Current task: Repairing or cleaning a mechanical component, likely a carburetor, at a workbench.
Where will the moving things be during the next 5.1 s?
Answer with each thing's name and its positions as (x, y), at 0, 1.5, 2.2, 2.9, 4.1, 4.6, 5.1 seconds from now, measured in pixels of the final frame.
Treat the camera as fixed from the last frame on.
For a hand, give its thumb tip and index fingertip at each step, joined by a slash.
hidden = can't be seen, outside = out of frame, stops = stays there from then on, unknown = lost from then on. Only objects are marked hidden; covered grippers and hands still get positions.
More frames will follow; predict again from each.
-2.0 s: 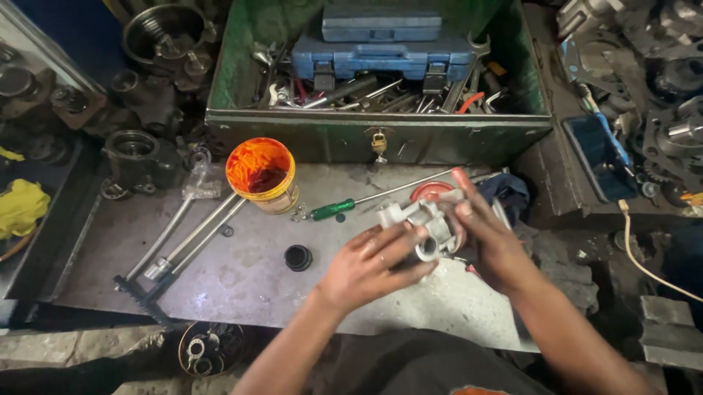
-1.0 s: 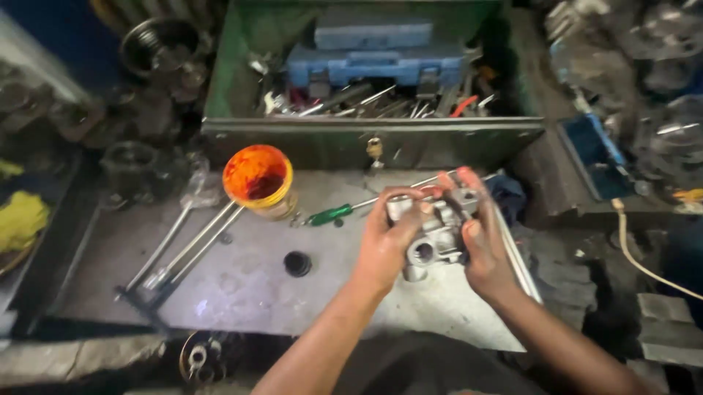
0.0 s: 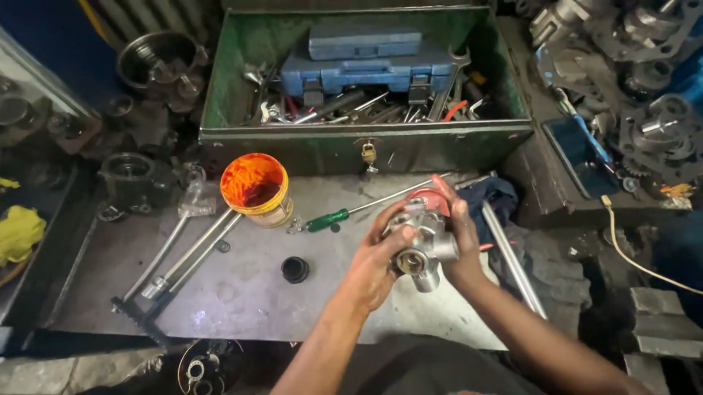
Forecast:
silver metal valve body: (421, 244) (440, 265) (440, 261) (445, 258) (389, 279) (383, 284) (383, 284)
dark blue cloth rag: (492, 203) (492, 203) (492, 203) (492, 203) (521, 166) (435, 175) (472, 189)
left hand: (407, 229)/(406, 203) (410, 226)/(438, 231) (412, 235)/(435, 231) (425, 239)/(433, 224) (410, 296)/(393, 252) (420, 151)/(426, 166) (481, 199)/(480, 187)
right hand: (467, 203)/(434, 178) (478, 226)/(468, 211) (457, 239)/(459, 206) (470, 234)/(474, 198) (550, 154)/(534, 171) (420, 192)/(412, 182) (480, 190)/(472, 176)

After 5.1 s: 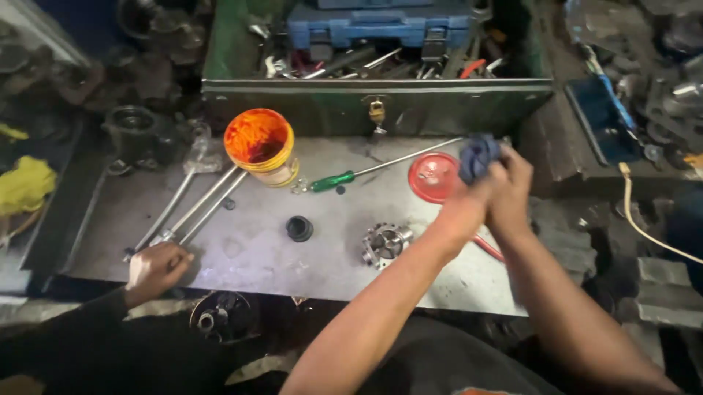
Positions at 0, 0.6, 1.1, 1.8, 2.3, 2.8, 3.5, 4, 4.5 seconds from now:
dark blue cloth rag: (480, 158) (483, 176) stops
small metal fastener: hidden hidden hidden (326, 183) (378, 209) (377, 203) (364, 201) (348, 200) (336, 196)
left hand: (488, 168)/(489, 156) (285, 197)/(285, 192) (290, 203)/(284, 196) (292, 190)/(294, 185) (373, 215)/(373, 209) (374, 212)/(373, 204) (365, 210)/(363, 197) (349, 209)/(345, 198) (330, 197)/(331, 192)
right hand: (488, 159)/(481, 144) (427, 164)/(428, 151) (301, 186)/(294, 181) (320, 171)/(319, 170) (389, 203)/(385, 205) (385, 207)/(382, 204) (373, 210)/(370, 196) (357, 206)/(353, 193) (342, 192)/(339, 184)

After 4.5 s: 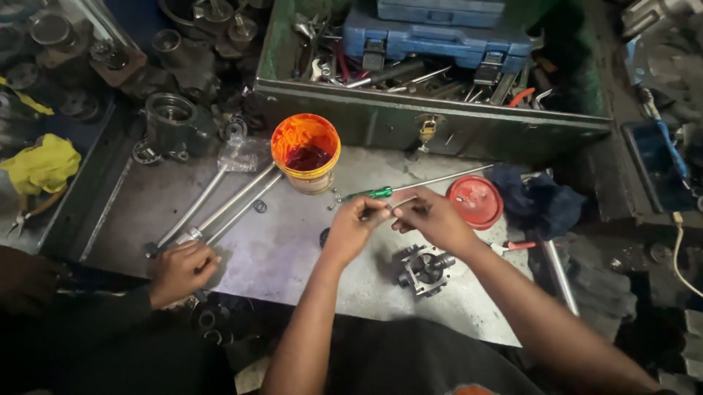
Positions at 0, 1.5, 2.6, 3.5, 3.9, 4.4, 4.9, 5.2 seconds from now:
small metal fastener: (391, 211) (331, 207) (464, 214) (449, 219) (385, 219) (384, 228) (383, 235) (383, 235)
left hand: (385, 212)/(385, 206) (330, 217)/(326, 209) (459, 222)/(463, 212) (402, 219)/(410, 218) (319, 224)/(325, 221) (325, 198)/(328, 188) (333, 205)/(334, 200) (335, 212)/(326, 202)
right hand: (399, 208)/(395, 199) (345, 203)/(335, 195) (476, 224)/(472, 217) (447, 226)/(446, 217) (384, 226)/(382, 220) (378, 227)/(377, 222) (346, 201)/(345, 198) (347, 197)/(347, 193)

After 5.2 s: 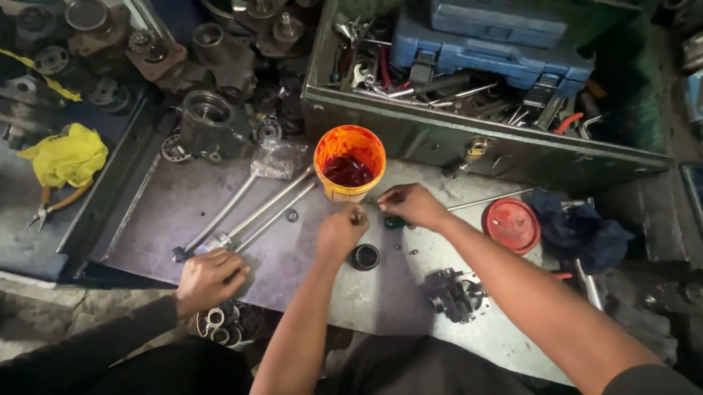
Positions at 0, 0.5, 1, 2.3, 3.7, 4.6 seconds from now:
silver metal valve body: (456, 295) (456, 295) (456, 295) (456, 295) (470, 294) (482, 259)
left hand: (368, 222)/(359, 210) (360, 221)/(354, 214) (374, 223)/(374, 208) (515, 250)/(519, 242) (490, 328)/(464, 280) (491, 288)/(481, 239)
right hand: (385, 208)/(384, 203) (381, 208)/(383, 203) (423, 192)/(420, 191) (541, 244)/(526, 246) (501, 299)/(491, 294) (494, 272)/(491, 260)

